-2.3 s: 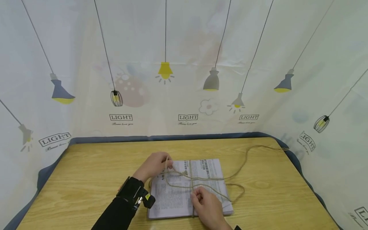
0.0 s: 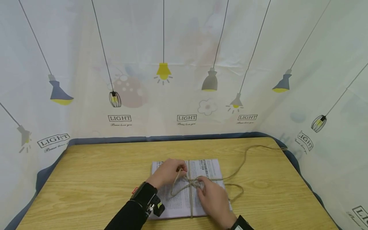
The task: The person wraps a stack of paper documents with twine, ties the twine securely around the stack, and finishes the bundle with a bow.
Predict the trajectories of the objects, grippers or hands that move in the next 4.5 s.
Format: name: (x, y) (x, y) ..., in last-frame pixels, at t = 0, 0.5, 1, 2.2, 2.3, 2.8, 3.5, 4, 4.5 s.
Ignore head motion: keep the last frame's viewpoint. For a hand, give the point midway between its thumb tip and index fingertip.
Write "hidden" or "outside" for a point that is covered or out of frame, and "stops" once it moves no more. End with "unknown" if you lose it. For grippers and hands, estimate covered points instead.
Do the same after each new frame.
left hand: (186, 170) (183, 167) (183, 178) (197, 194) (197, 196) (198, 199) (202, 212) (204, 221) (195, 211)
right hand: (197, 181) (198, 186) (203, 193) (202, 201) (201, 203) (221, 174) (220, 169) (217, 165) (212, 160)

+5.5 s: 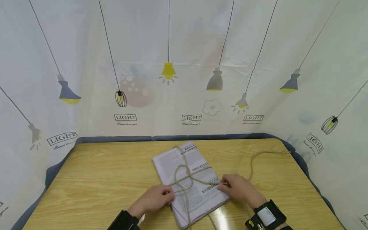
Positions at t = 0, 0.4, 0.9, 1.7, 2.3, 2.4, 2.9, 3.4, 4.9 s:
length of twine: (190, 177) (192, 179) (192, 180) (198, 179) (198, 179) (198, 179) (197, 179) (196, 179) (191, 183)
left hand: (176, 193) (171, 188) (169, 186) (143, 167) (101, 171) (103, 175) (136, 172) (169, 182) (150, 178)
right hand: (218, 183) (217, 198) (216, 196) (227, 174) (229, 173) (228, 174) (218, 180) (213, 184) (220, 180)

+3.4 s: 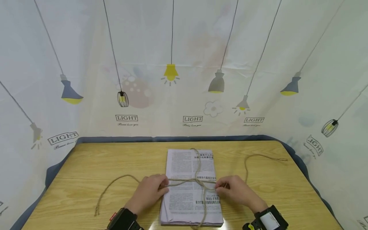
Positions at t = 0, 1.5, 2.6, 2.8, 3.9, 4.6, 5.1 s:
length of twine: (197, 180) (191, 184) stops
left hand: (169, 183) (150, 178) (151, 180) (151, 180) (149, 170) (145, 174) (147, 174)
right hand: (214, 185) (221, 181) (220, 181) (221, 178) (225, 168) (225, 173) (229, 165)

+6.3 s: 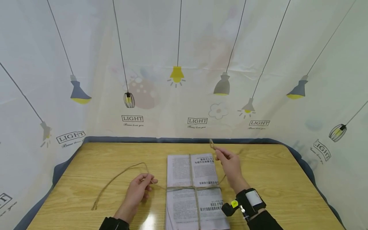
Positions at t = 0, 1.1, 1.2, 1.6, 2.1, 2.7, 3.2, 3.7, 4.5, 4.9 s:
left hand: (155, 173) (155, 170) (155, 170) (154, 169) (150, 165) (152, 161) (148, 152) (162, 145) (181, 145) (187, 149)
right hand: (214, 147) (193, 171) (192, 172) (190, 178) (196, 173) (200, 174) (202, 173) stops

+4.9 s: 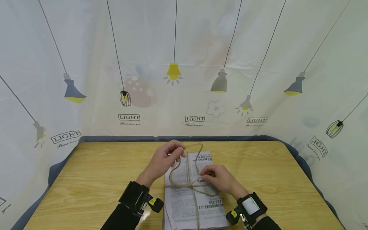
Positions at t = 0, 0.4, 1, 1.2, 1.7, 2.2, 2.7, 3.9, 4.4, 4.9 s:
left hand: (184, 148) (184, 157) (181, 164) (181, 164) (180, 159) (187, 175) (187, 173) (170, 155) (174, 160) (171, 167)
right hand: (201, 173) (201, 173) (202, 170) (202, 169) (202, 167) (203, 163) (195, 175) (208, 174) (218, 176) (227, 176)

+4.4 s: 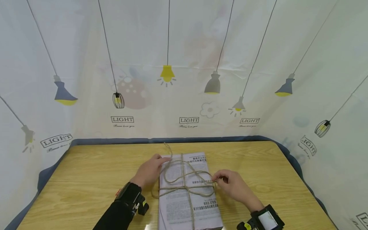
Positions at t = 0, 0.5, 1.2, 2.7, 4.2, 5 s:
left hand: (168, 161) (165, 169) (149, 168) (159, 175) (160, 175) (154, 175)
right hand: (213, 177) (221, 176) (233, 170) (210, 168) (204, 171) (207, 170)

